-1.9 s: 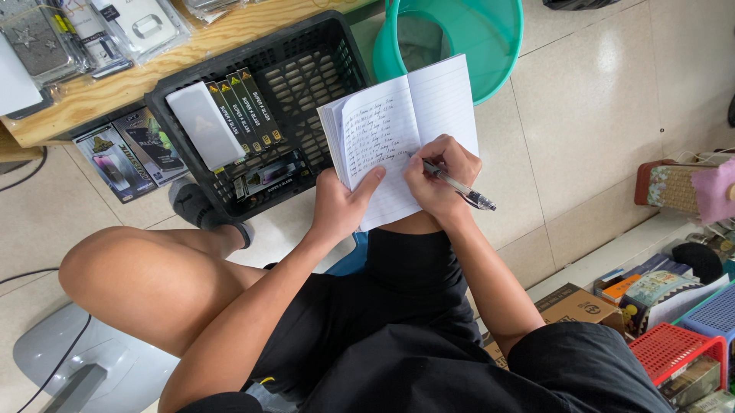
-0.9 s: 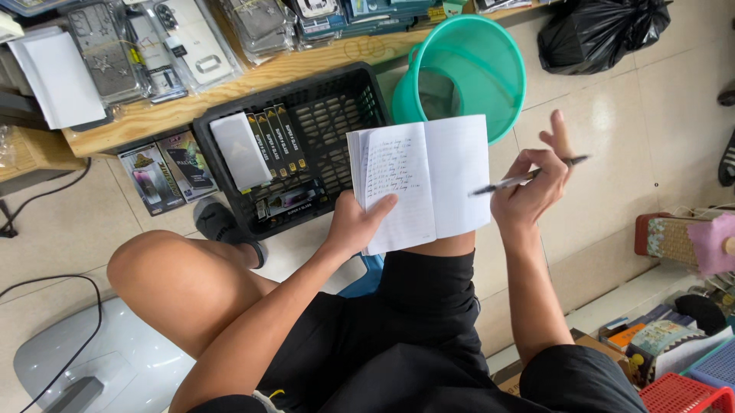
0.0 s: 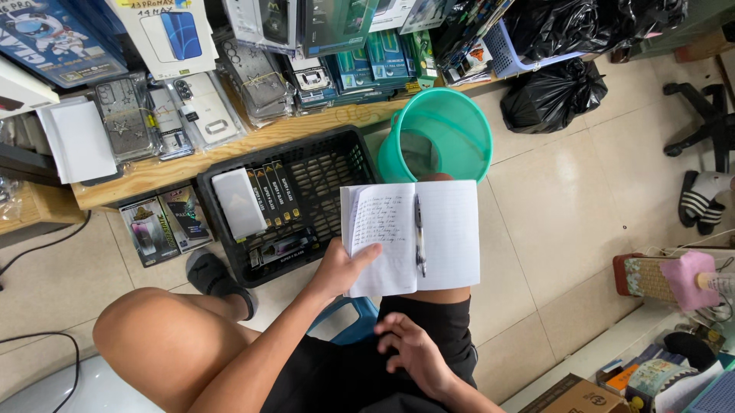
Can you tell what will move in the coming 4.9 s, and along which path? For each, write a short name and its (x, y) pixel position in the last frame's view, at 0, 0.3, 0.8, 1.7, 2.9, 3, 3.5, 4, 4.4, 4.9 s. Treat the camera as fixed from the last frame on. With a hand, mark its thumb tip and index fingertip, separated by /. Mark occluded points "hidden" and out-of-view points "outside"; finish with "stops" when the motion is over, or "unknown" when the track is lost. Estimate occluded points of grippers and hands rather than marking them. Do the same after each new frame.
open lined notebook: (413, 237) (417, 240) (403, 192) (342, 76) (339, 63) stops
black and clear pen: (420, 236) (416, 248) (405, 199) (346, 76) (344, 68) stops
shiny Antistatic screen protector box: (283, 249) (283, 249) (283, 249) (283, 249) (283, 249) (288, 232) (300, 228) (306, 111) (340, 151) (332, 147)
left hand: (379, 247)/(381, 232) (376, 252)/(379, 231) (378, 207)/(364, 205) (357, 190)/(336, 177) (362, 205)/(357, 195) (359, 203)/(356, 193) (350, 198)/(345, 187) (298, 146)/(261, 122) (326, 161)/(293, 122) (317, 154)/(296, 129)
right hand: (406, 333)/(389, 319) (419, 262)/(402, 244) (412, 215)/(415, 215) (369, 70)/(367, 99) (290, 239)/(306, 231) (290, 240)/(313, 222) (311, 219)/(329, 195) (351, 133)/(374, 108) (346, 145)/(343, 107) (340, 149)/(357, 123)

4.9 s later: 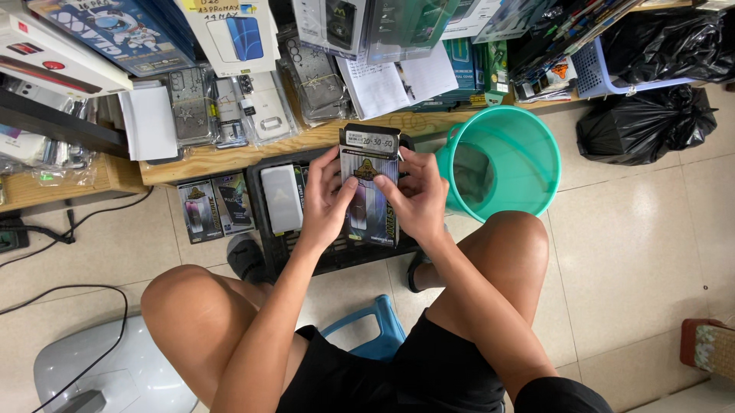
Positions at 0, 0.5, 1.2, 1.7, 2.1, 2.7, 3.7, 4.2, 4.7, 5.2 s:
shiny Antistatic screen protector box: (370, 186) (309, 199) (281, 213) (268, 212) (245, 236) (211, 240) (223, 214) (359, 205) (377, 203) (361, 200)
stack of white sleeves: (281, 197) (281, 197) (281, 197) (281, 197) (281, 197) (273, 200) (386, 141) (434, 158) (415, 171) (387, 176)
left hand: (356, 181)/(339, 150) (351, 187)/(307, 152) (343, 203)/(321, 160) (352, 217)/(304, 163) (384, 247)/(337, 172) (373, 249)/(323, 173) (349, 209)/(294, 155) (390, 218)/(357, 165) (395, 223)/(363, 167) (388, 211)/(351, 163)
right hand: (381, 178)/(404, 152) (347, 206)/(343, 178) (341, 196)/(348, 175) (325, 215)/(330, 192) (335, 197)/(331, 193) (269, 206)/(285, 199) (382, 149)/(389, 147) (422, 151)/(442, 154) (393, 184)/(412, 169) (366, 189)/(383, 173)

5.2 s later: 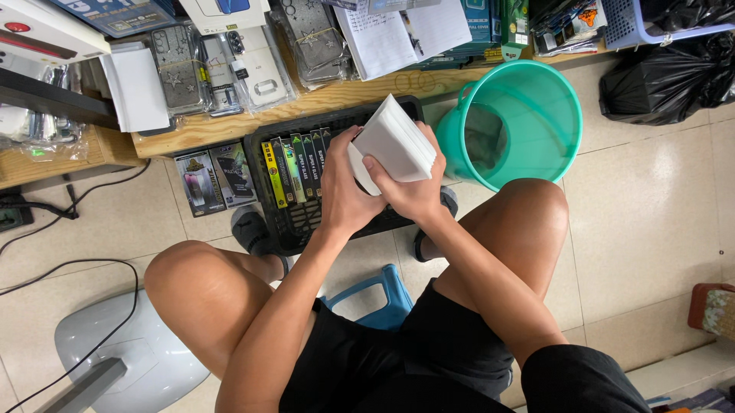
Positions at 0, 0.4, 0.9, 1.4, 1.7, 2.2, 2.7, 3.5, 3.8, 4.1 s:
shiny Antistatic screen protector box: (363, 172) (361, 166) (361, 166) (371, 175) (378, 180) (357, 164) (355, 159) (360, 158) (365, 159) (369, 160)
stack of white sleeves: (393, 142) (361, 161) (360, 165) (372, 170) (382, 178) (359, 160) (353, 152) hidden hidden hidden
left hand: (394, 180)/(353, 129) (393, 180)/(340, 123) (390, 178)/(348, 128) (391, 188)/(365, 140) (397, 193)/(373, 145) (394, 187)/(340, 129) (394, 198)/(336, 120) (390, 176)/(331, 132) (391, 179)/(350, 125) (379, 176)/(352, 128)
right hand: (370, 157)/(388, 139) (370, 182)/(385, 138) (371, 165)/(370, 147) (374, 171)/(374, 145) (376, 163)/(379, 148) (392, 153)/(374, 143) (375, 167)/(371, 148) (386, 137)/(383, 143) (397, 137)/(377, 144) (370, 157)/(362, 143)

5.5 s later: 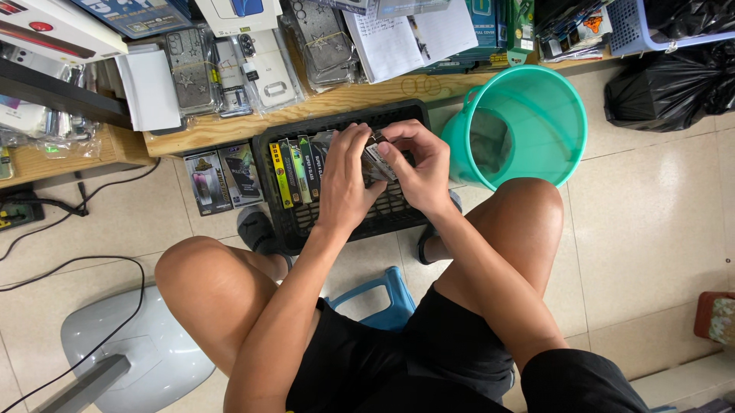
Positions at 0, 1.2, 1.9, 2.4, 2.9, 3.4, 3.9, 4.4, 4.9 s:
shiny Antistatic screen protector box: (377, 158) (349, 144) (360, 151) (355, 149) (352, 145) (350, 153) (354, 152) (342, 148) (355, 147)
left hand: (383, 177)/(368, 129) (380, 164)/(374, 140) (381, 157)/(356, 127) (379, 154)/(350, 126) (372, 156)/(345, 119) (369, 165)/(344, 121) (374, 169)/(355, 126) (316, 128)/(281, 109) (309, 127)/(313, 109)
right hand: (380, 143)/(382, 131) (377, 148)/(379, 138) (376, 151)/(374, 133) (372, 153)/(376, 133) (375, 151)/(375, 151) (374, 157)/(369, 159) (381, 149)/(377, 147) (364, 174)/(366, 139) (380, 171)/(383, 129)

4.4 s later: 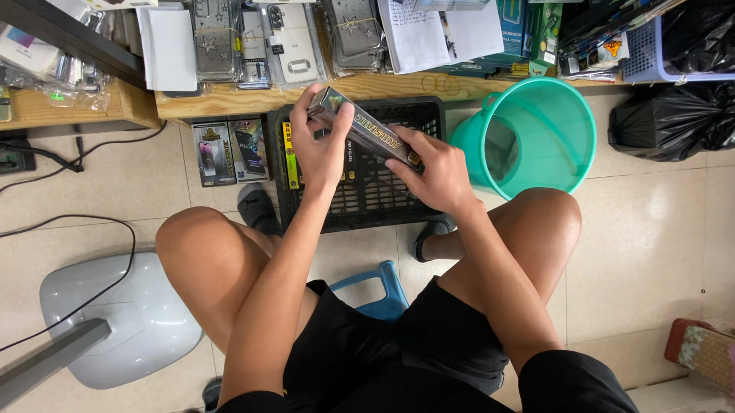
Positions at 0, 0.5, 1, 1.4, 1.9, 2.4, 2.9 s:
shiny Antistatic screen protector box: (367, 131) (382, 131) (368, 159) (342, 139) (318, 140) (223, 175) (226, 159)
left hand: (346, 107)/(311, 84) (338, 106)/(343, 88) (322, 110)/(333, 131) (285, 107)/(295, 115) (265, 104)/(263, 102) (279, 134)/(243, 110) (258, 142)/(238, 115)
right hand: (387, 159)/(393, 124) (405, 157)/(413, 115) (373, 211)/(389, 128) (372, 180)/(382, 174) (365, 164)/(363, 162) (245, 195)/(251, 202) (245, 183)/(251, 183)

